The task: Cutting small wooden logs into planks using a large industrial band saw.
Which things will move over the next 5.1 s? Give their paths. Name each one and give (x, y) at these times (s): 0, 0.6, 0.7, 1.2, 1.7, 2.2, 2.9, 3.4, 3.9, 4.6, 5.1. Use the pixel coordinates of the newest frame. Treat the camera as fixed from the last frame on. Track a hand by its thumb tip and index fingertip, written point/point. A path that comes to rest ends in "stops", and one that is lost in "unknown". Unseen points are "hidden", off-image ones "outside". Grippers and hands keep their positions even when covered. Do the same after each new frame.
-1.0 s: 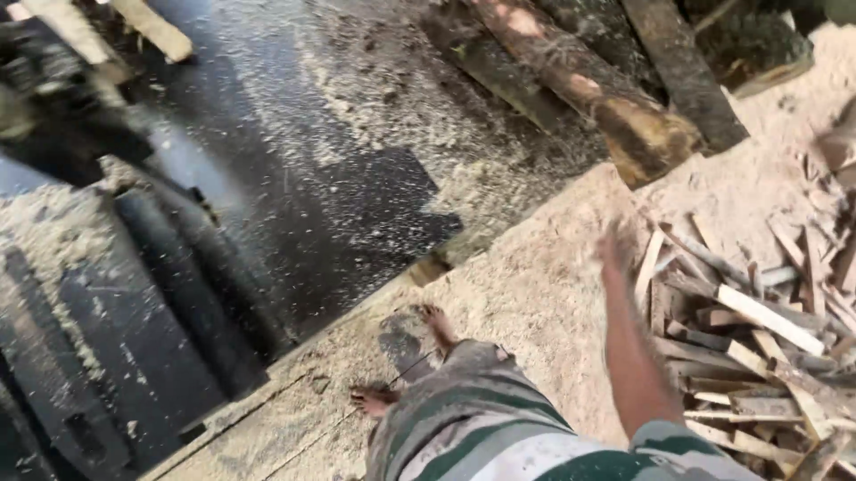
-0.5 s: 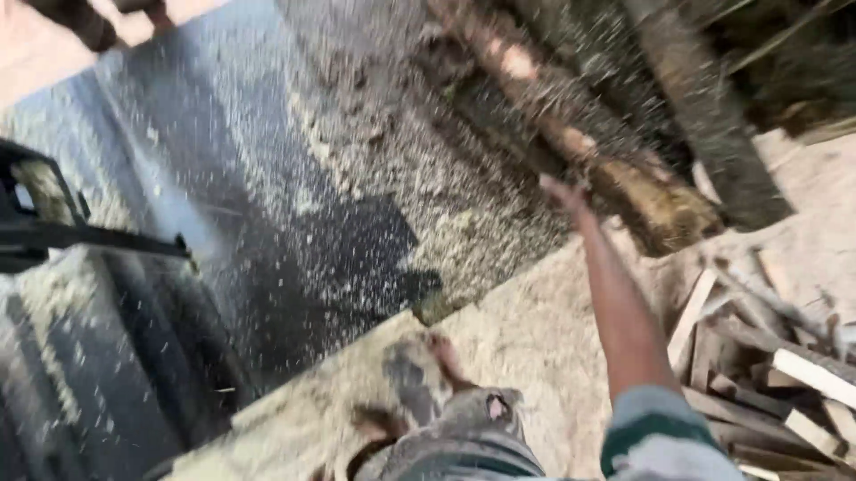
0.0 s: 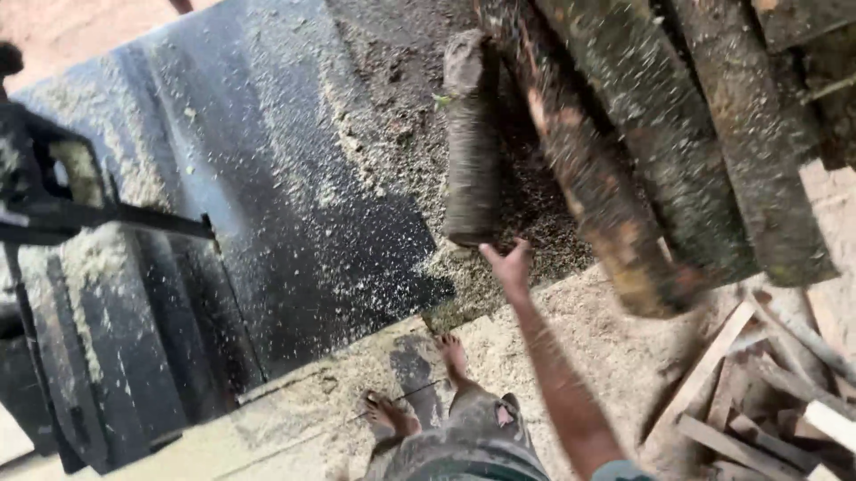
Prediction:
short bark-covered log: (471, 139) (402, 140) (391, 160) (381, 327) (318, 360) (277, 351) (262, 303) (239, 249) (216, 251) (218, 177) hidden
left hand: (353, 467)/(342, 454) (425, 212)/(364, 193) (370, 205)/(375, 224) (421, 410)/(389, 387) (373, 448)/(346, 419) (340, 433)/(315, 409) (340, 379)/(308, 369) (304, 300)/(271, 300) (277, 294)/(272, 310) (264, 364)/(259, 358) outside
right hand: (483, 245)/(514, 237) (526, 364)/(528, 346) (541, 366)/(546, 353) (386, 363)/(409, 339) (346, 417)/(366, 377) (293, 411)/(327, 368) (268, 376)/(304, 333) (236, 297)/(276, 258) (236, 287)/(255, 272) (249, 188)/(260, 170) (302, 265)/(312, 225)

